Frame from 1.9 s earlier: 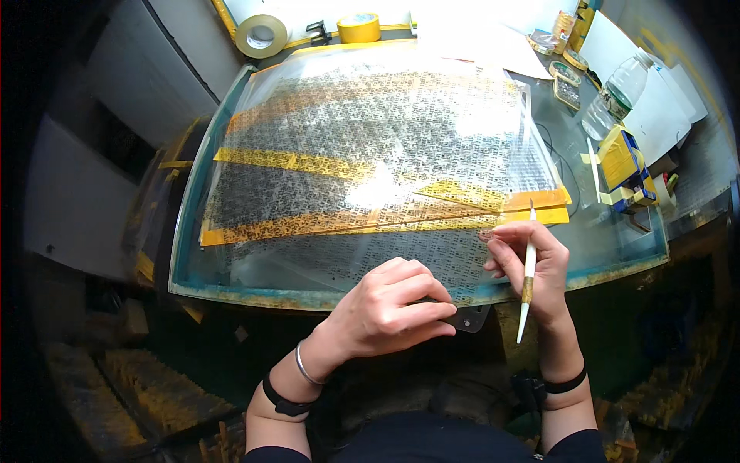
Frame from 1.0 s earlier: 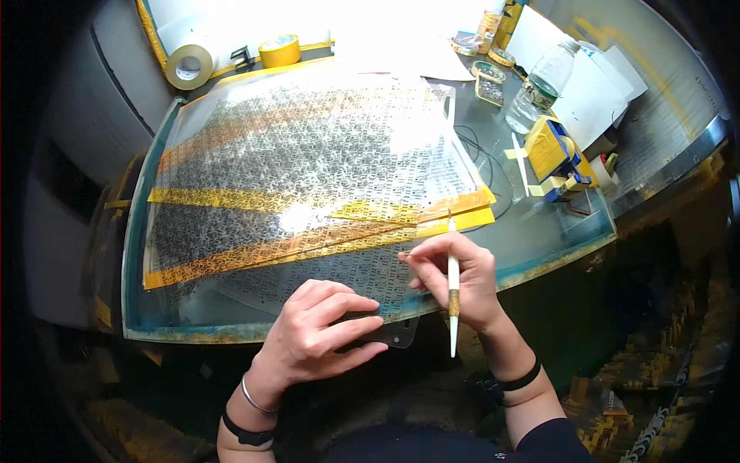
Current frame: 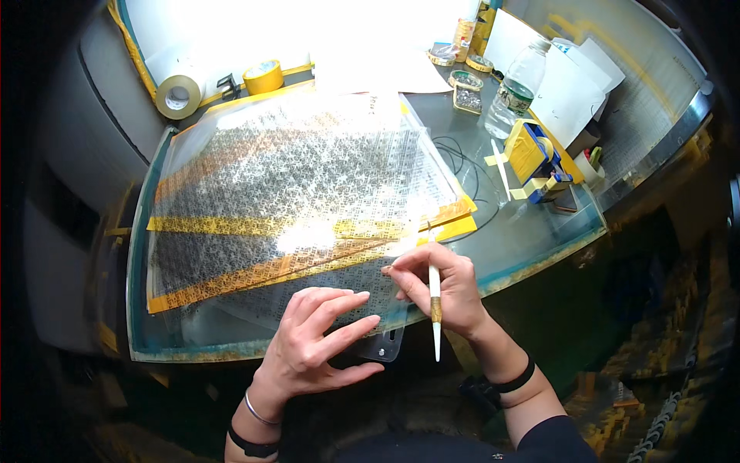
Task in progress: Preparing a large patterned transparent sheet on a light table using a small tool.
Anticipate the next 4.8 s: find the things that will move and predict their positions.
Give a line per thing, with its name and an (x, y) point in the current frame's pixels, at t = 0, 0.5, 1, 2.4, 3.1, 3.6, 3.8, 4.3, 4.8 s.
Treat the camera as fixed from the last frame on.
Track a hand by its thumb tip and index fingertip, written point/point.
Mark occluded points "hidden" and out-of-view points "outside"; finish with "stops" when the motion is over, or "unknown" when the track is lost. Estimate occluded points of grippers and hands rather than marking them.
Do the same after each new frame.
white-handled craft knife: (435, 295) (443, 270) (437, 289) (418, 306) (424, 307) stops
large patterned transparent sheet: (295, 208) (302, 218) (280, 198) (279, 216) (273, 220) stops
left hand: (373, 355)/(374, 323) (289, 421)/(306, 410) (204, 349)/(206, 346) (309, 303)/(303, 276) (245, 291)/(246, 264) (240, 293)/(235, 264) (238, 293)/(233, 264) (237, 293)/(233, 265) (264, 293)/(257, 260)
right hand: (394, 274)/(397, 267) (416, 243)/(427, 222) (413, 260)/(424, 249) (384, 303)/(386, 290) (389, 301)/(393, 291) stops

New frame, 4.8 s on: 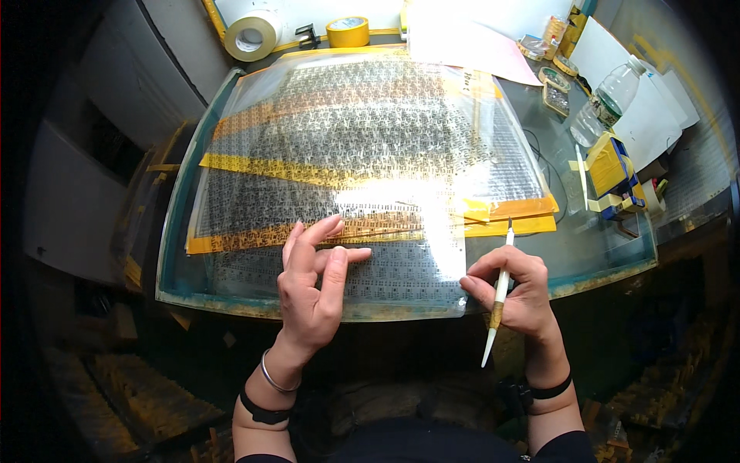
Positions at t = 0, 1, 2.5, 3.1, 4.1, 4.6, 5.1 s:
white-handled craft knife: (501, 296) (465, 263) (457, 269) (454, 279) (460, 270) (461, 276) (450, 283)
left hand: (336, 252)/(333, 215) (348, 253)/(341, 218) (333, 245)/(338, 220) (324, 241)/(334, 220) stops
right hand: (466, 282)/(473, 274) (404, 268)/(403, 265) (403, 269)/(401, 263) (397, 283)/(397, 274) (401, 264)/(405, 261) (404, 275)/(404, 270) (397, 285)/(397, 275)

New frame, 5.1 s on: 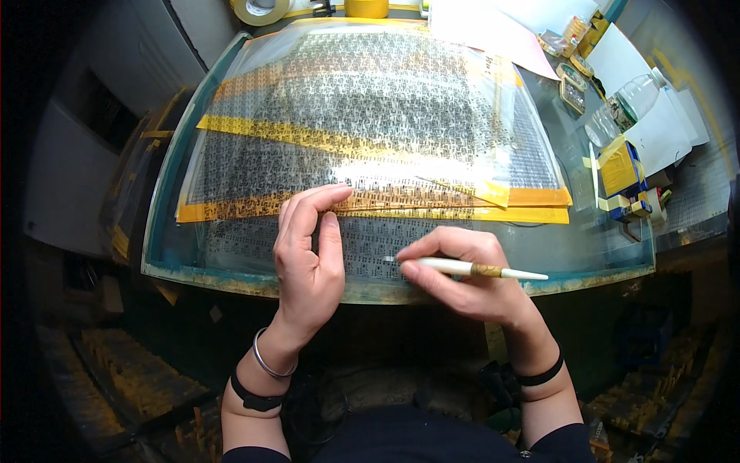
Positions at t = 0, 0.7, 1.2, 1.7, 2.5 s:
white-handled craft knife: (467, 267) (539, 255) (384, 369) (529, 265) (532, 264)
large patterned transparent sheet: (358, 144) (358, 149) (355, 149) (344, 145) (360, 147)
left hand: (330, 214)/(344, 194) (244, 216)/(224, 164) (262, 235)/(255, 188) (255, 233)/(248, 192) (212, 220)/(210, 199)
right hand: (411, 266)/(410, 255) (521, 196)/(499, 177) (355, 374)/(359, 346) (488, 238)/(484, 233) (489, 237)/(487, 231)

